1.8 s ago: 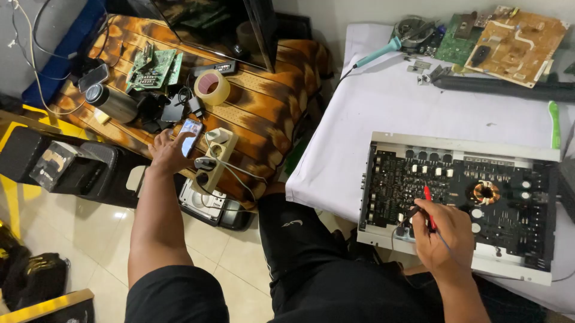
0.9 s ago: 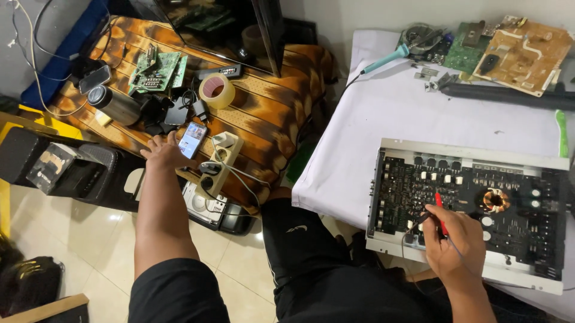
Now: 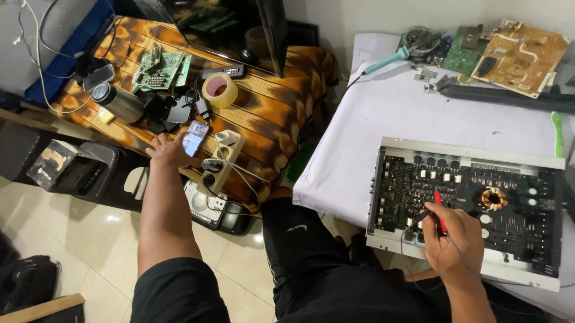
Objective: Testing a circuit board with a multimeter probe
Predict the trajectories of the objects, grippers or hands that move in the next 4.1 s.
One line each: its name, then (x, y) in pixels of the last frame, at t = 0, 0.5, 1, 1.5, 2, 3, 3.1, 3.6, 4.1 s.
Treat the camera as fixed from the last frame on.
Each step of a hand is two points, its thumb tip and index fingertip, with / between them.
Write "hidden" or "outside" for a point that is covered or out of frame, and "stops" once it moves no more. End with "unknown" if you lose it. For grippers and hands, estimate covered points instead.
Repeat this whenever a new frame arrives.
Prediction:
red multimeter probe: (440, 213) (443, 212) (443, 213) (445, 213) (439, 218) (469, 220) (462, 218) (454, 217) (454, 226)
black multimeter probe: (420, 216) (423, 215) (425, 217) (425, 217) (418, 215) (402, 208) (405, 211) (402, 212) (413, 199)
left hand: (202, 165)/(187, 131) (201, 164)/(181, 130) (203, 166)/(186, 131) (202, 166)/(179, 131) (201, 125)/(202, 115) (410, 209)/(418, 200) (414, 212)/(420, 204) (416, 214)/(417, 207) (424, 204)/(424, 194)
right hand: (430, 218)/(429, 206) (432, 216)/(431, 205) (433, 218)/(433, 206) (435, 218)/(435, 206) (428, 218)/(429, 210) (462, 214)/(458, 204) (456, 214)/(455, 205) (449, 214)/(449, 208) (445, 217)/(447, 216)

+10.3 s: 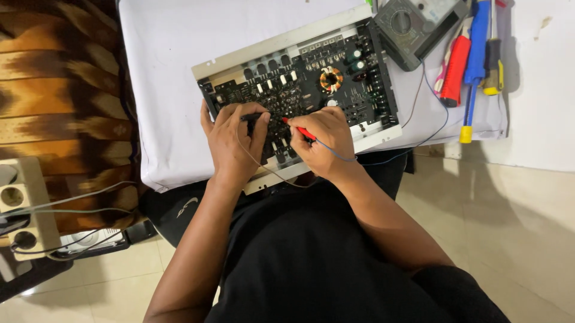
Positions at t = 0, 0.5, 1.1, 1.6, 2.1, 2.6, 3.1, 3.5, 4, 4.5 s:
left hand: (267, 115)/(263, 114) (266, 114)/(263, 115) (268, 114)/(264, 114) (268, 116)/(264, 113) (268, 115)/(265, 113) (269, 114)/(265, 112) (268, 115)/(265, 113) (261, 111)/(257, 107) stops

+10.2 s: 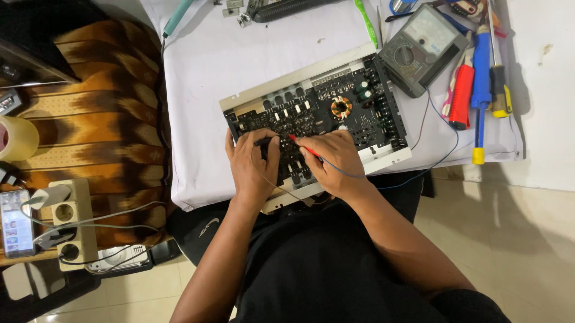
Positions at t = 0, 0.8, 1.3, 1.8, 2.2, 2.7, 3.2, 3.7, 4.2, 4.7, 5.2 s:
left hand: (276, 139)/(275, 137) (279, 139)/(277, 138) (280, 140)/(278, 137) (281, 140)/(278, 139) (275, 138)/(274, 135) (277, 138)/(274, 135) (278, 138)/(275, 136) (276, 139)/(274, 150) (279, 139)/(276, 136) stops

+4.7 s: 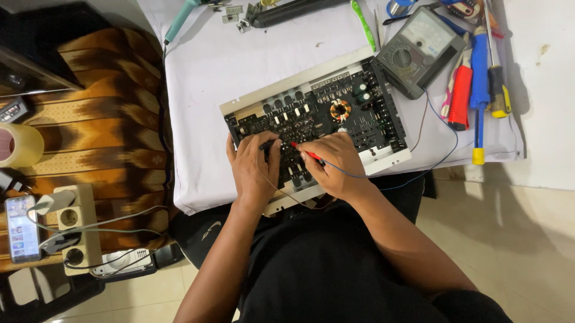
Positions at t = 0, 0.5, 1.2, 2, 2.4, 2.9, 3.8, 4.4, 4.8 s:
red multimeter probe: (307, 153) (309, 151) (307, 150) (307, 148) (306, 148) (306, 149) (315, 146) (328, 138) (327, 144)
left hand: (278, 141)/(275, 140) (278, 141)/(275, 138) (279, 142)/(277, 138) (278, 141)/(276, 142) (279, 142)/(276, 140) (282, 143)/(279, 140) (280, 142)/(278, 139) (287, 145)/(283, 138) (289, 145)/(285, 138)
right hand: (303, 153)/(301, 151) (303, 152)/(300, 147) (303, 153)/(300, 149) (304, 150)/(299, 145) (304, 149)/(299, 145) (303, 151)/(300, 146) (309, 148)/(304, 142) (322, 139)/(320, 134) (323, 143)/(321, 140)

